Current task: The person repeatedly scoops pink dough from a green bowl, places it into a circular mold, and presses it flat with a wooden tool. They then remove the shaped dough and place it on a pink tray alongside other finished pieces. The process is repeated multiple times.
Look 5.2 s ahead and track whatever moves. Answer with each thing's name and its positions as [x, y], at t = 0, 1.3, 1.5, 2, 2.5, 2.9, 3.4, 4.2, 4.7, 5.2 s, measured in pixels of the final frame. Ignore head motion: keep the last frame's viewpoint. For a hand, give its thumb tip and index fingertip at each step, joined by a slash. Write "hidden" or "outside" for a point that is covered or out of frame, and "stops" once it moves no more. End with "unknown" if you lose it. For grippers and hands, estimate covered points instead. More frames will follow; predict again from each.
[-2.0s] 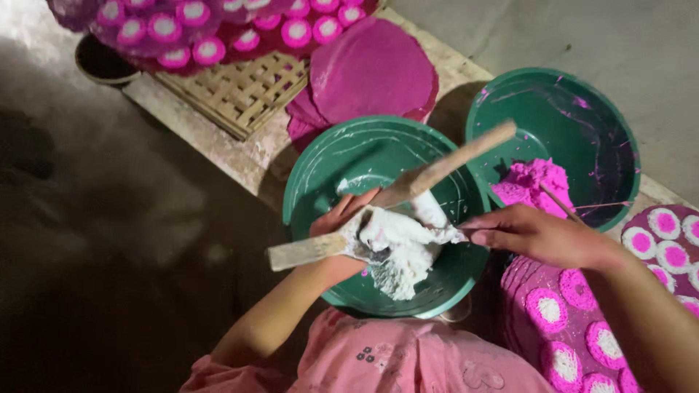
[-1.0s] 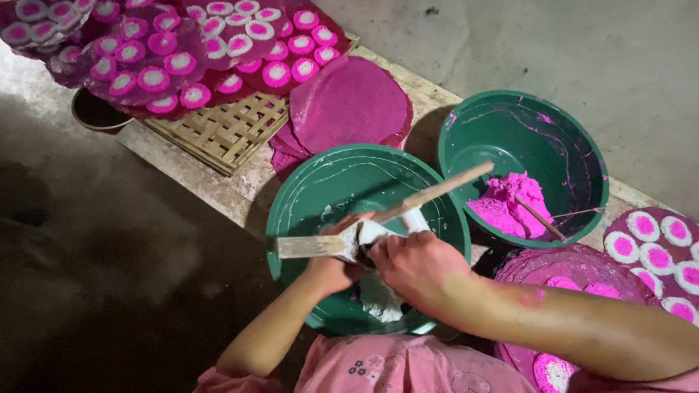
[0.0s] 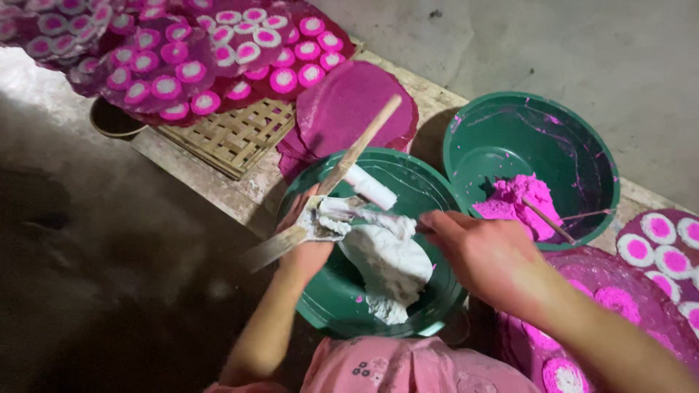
wooden dough press with brass nozzle: [319, 218] [459, 261] [410, 287] [413, 310] [515, 306] outside outside outside outside [669, 386]
thin dough spatula: [377, 216] hidden hidden hidden hidden hidden [421, 278] stops
round pink mesh tray with dough rings: [590, 322] [590, 322] [590, 322] [590, 322] [590, 322] [668, 387] [642, 387] [613, 357] [639, 357] [639, 357]
left hand: [345, 218]/[330, 187] [419, 307]/[447, 286] [416, 301]/[414, 276] [422, 309]/[436, 283] [515, 279]/[520, 272] [621, 290]/[630, 271] [600, 260]/[617, 248] [504, 334]/[498, 290] [647, 315]/[690, 314] [609, 285]/[630, 288]
right hand: [433, 244]/[418, 219] [521, 244]/[496, 176] [489, 293]/[459, 234] [463, 355]/[464, 310] outside/[532, 349] outside outside outside outside outside

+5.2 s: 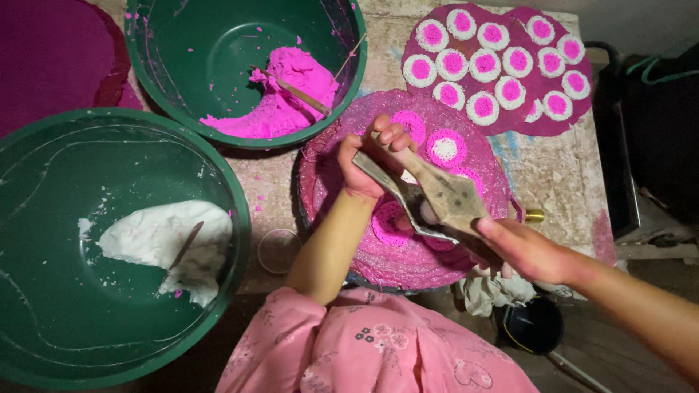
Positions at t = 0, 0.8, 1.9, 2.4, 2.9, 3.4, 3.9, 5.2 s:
wooden dough press with brass nozzle: [437, 202] [411, 170] [474, 186] [441, 184] [405, 204] [394, 198] [378, 160] [272, 240]
left hand: [358, 139]/[376, 130] [325, 102]/[348, 96] [314, 156]/[310, 134] [329, 233]/[299, 203] [314, 137]/[333, 146] [313, 135]/[332, 145] [289, 92]/[308, 101] [293, 205]/[288, 196]
right hand: [484, 220]/[468, 247] [455, 194]/[443, 214] [515, 225]/[460, 208] [478, 236]/[442, 225] [446, 219]/[452, 253] [427, 216]/[434, 232] [411, 182]/[412, 186] [507, 176]/[503, 164]

